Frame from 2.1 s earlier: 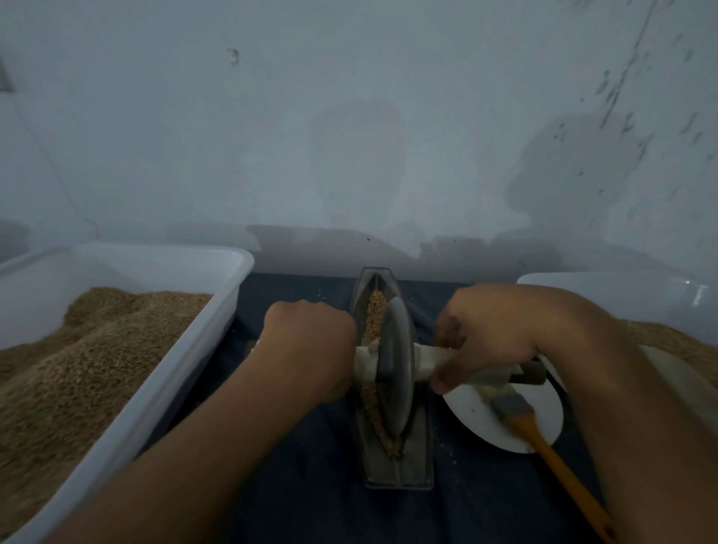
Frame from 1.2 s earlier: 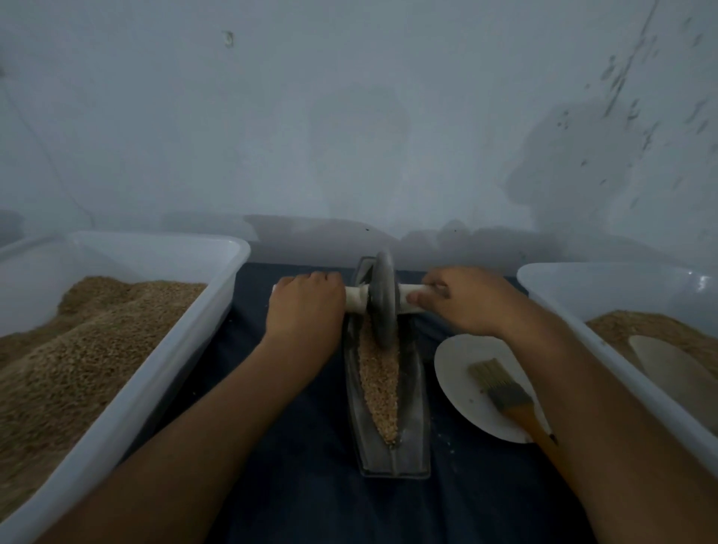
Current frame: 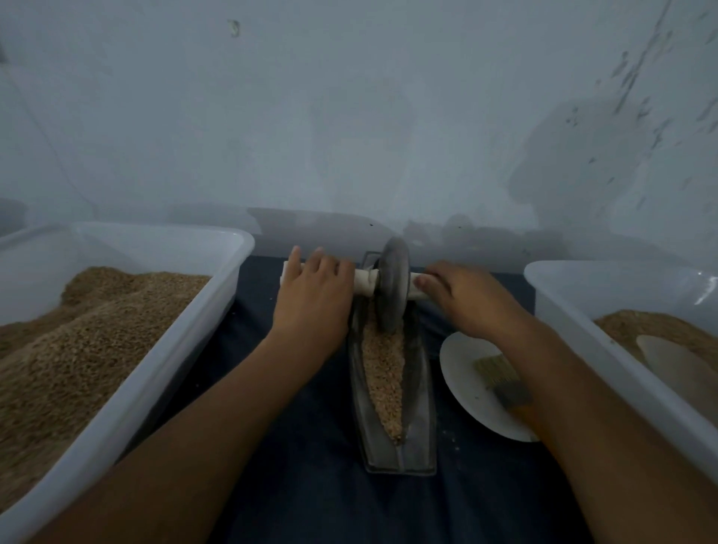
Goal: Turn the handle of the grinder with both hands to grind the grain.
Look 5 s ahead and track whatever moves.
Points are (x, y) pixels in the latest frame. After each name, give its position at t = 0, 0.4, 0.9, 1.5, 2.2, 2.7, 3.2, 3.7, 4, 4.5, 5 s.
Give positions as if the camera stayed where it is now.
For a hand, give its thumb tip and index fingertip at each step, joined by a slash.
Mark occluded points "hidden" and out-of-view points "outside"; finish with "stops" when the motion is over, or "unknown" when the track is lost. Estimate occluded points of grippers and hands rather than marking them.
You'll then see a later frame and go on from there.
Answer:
metal grinding wheel with white-wrapped handle: (393, 284) (389, 314) (390, 335) (390, 287) (391, 347) (386, 296) (387, 298) (397, 336) (402, 344) (395, 345) (388, 301)
left hand: (344, 298)/(347, 265) (325, 317)/(326, 304) (332, 341)/(327, 328) (343, 285)/(341, 274) (321, 342)/(322, 327) (336, 306)/(337, 293) (338, 306)/(339, 289) (321, 355)/(333, 335) (323, 360)/(324, 344) (331, 358)/(330, 334) (342, 304)/(348, 296)
right hand: (419, 275)/(426, 289) (412, 314)/(433, 309) (419, 342)/(445, 327) (416, 274)/(426, 280) (423, 353)/(441, 327) (409, 278)/(422, 290) (412, 277)/(425, 294) (433, 366)/(431, 331) (444, 380)/(444, 333) (437, 376)/(440, 333) (420, 314)/(432, 311)

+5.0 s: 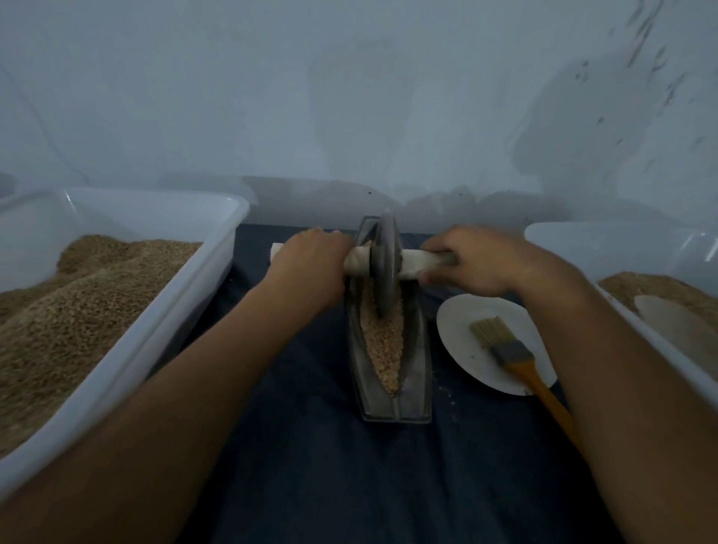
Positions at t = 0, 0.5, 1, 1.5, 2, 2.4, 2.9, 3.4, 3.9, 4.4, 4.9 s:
metal grinding wheel with white-wrapped handle: (386, 264) (385, 267) (390, 307) (381, 263) (385, 258) (397, 302) (388, 281) (380, 254) (387, 243) (384, 266) (392, 295)
left hand: (339, 267)/(345, 259) (327, 271)/(328, 264) (320, 314)/(322, 289) (331, 275)/(334, 251) (335, 263)/(336, 246) (325, 311)/(326, 297) (332, 288)/(332, 265) (327, 262)/(326, 246) (332, 256)/(336, 235) (328, 268)/(327, 247) (309, 313)/(316, 297)
right hand: (418, 276)/(430, 273) (419, 283)/(430, 258) (438, 332)/(444, 290) (416, 263)/(418, 259) (417, 259)/(425, 252) (434, 333)/(447, 297) (420, 295)/(438, 276) (416, 265)/(419, 246) (421, 252)/(430, 230) (424, 285)/(433, 260) (436, 327)/(436, 287)

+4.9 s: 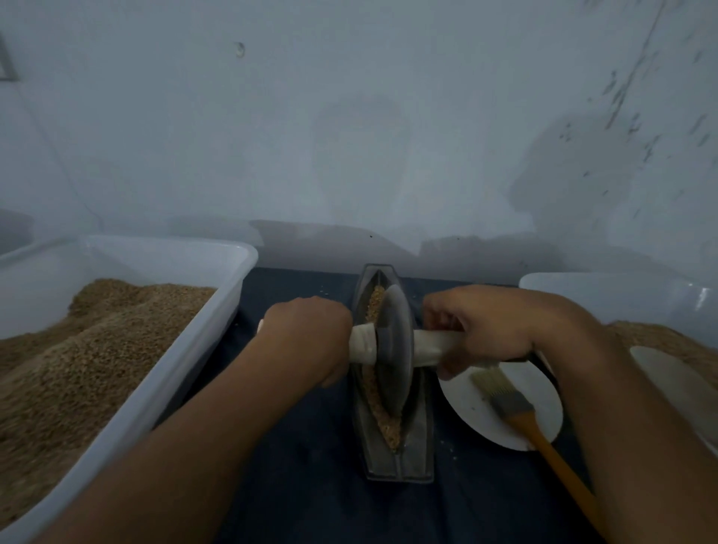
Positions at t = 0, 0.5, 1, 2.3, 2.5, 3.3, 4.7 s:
metal grinding wheel with white-wrapped handle: (394, 345) (382, 311) (392, 341) (387, 302) (388, 319) (383, 326) (390, 350)
left hand: (312, 362)/(320, 346) (325, 312)/(329, 296) (317, 351)/(325, 330) (339, 297)/(343, 282) (337, 318)/(341, 298) (328, 330)/(335, 317) (326, 358)/(331, 324)
right hand: (437, 379)/(436, 339) (420, 324)/(420, 302) (440, 370)/(437, 334) (416, 306)/(418, 293) (420, 331)/(425, 309) (413, 330)/(421, 314) (440, 373)/(434, 350)

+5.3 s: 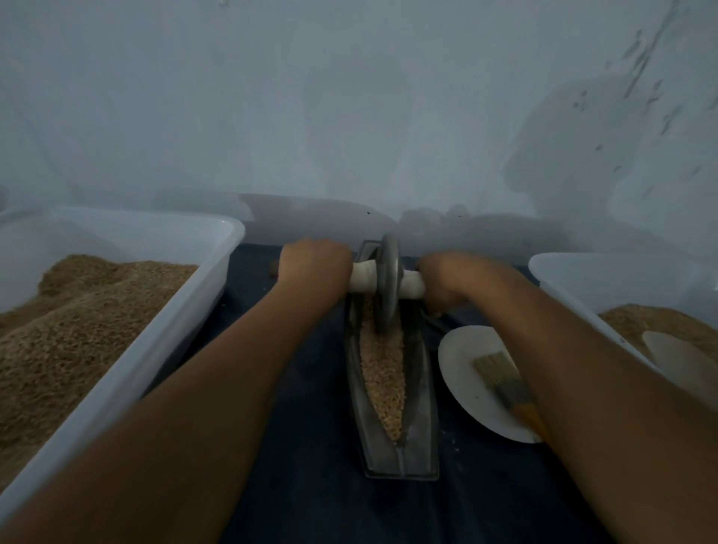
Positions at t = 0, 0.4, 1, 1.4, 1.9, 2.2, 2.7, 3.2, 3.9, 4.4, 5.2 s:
metal grinding wheel with white-wrapped handle: (388, 280) (391, 288) (394, 338) (384, 295) (394, 278) (387, 307) (401, 333) (389, 278) (394, 319) (392, 307) (385, 301)
left hand: (328, 277)/(328, 268) (328, 281)/(331, 276) (316, 344)/(324, 314) (326, 291)/(332, 288) (336, 271)/(338, 271) (321, 311)/(327, 295) (324, 328)/(335, 303) (331, 279)/(333, 272) (325, 323)/(329, 301) (329, 301)/(335, 289) (326, 305)/(327, 283)
right hand: (431, 316)/(430, 296) (427, 310)/(433, 296) (439, 359)/(442, 331) (428, 315)/(429, 285) (419, 299)/(427, 282) (432, 326)/(434, 300) (456, 362)/(457, 335) (424, 301)/(425, 278) (441, 341)/(444, 314) (437, 332)/(440, 301) (431, 323)/(438, 304)

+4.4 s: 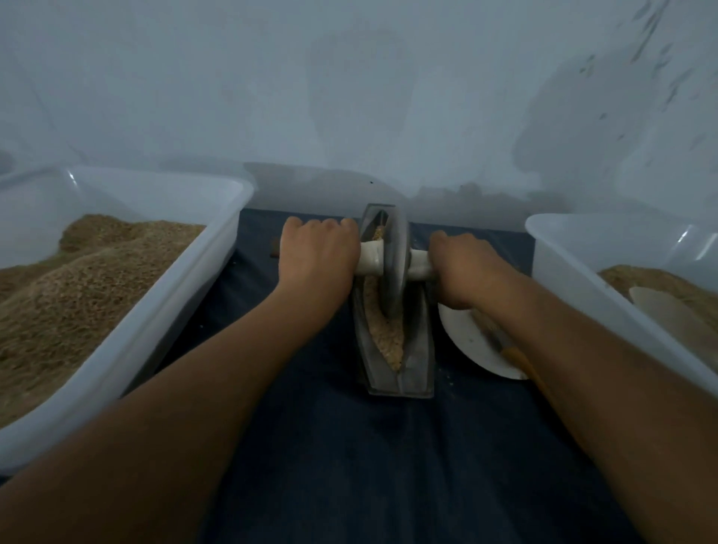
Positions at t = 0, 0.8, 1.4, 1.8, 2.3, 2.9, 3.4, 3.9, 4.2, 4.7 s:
metal grinding wheel with white-wrapped handle: (395, 261) (388, 256) (391, 269) (389, 239) (393, 253) (390, 270) (393, 237) (390, 263) (394, 283) (391, 248)
left hand: (335, 256)/(342, 242) (332, 260)/(334, 239) (326, 274)/(332, 252) (331, 232)/(338, 229) (331, 253)/(336, 234) (324, 273)/(331, 254) (339, 224)/(346, 224) (328, 265)/(334, 245) (324, 287)/(333, 257) (332, 237)/(341, 234)
right hand: (436, 285)/(440, 257) (431, 277)/(438, 258) (438, 286)/(439, 261) (427, 263)/(427, 246) (430, 276)/(435, 259) (437, 290)/(437, 264) (423, 264)/(425, 247) (432, 284)/(433, 264) (449, 298)/(444, 276) (426, 262)/(431, 251)

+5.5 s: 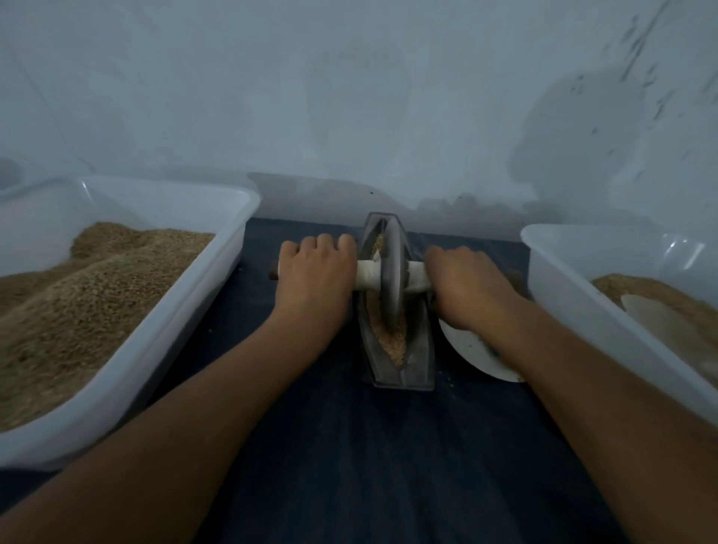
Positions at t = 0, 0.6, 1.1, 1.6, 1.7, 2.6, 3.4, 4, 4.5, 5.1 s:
metal grinding wheel with white-wrapped handle: (393, 276) (394, 267) (387, 251) (398, 286) (399, 291) (395, 250) (394, 283) (394, 249) (400, 289) (392, 264)
left hand: (332, 281)/(339, 257) (336, 264)/(342, 253) (335, 250)/(343, 242) (336, 285)/(343, 258) (334, 289)/(343, 262) (343, 244)/(347, 239) (331, 289)/(341, 266) (342, 242)/(345, 236) (337, 291)/(346, 264) (335, 262)/(343, 249)
right hand: (437, 287)/(436, 270) (431, 278)/(432, 263) (425, 263)/(424, 251) (451, 293)/(444, 281) (455, 298)/(447, 285) (426, 266)/(427, 256) (442, 289)/(438, 276) (425, 273)/(426, 259) (453, 302)/(446, 283) (432, 278)/(431, 263)

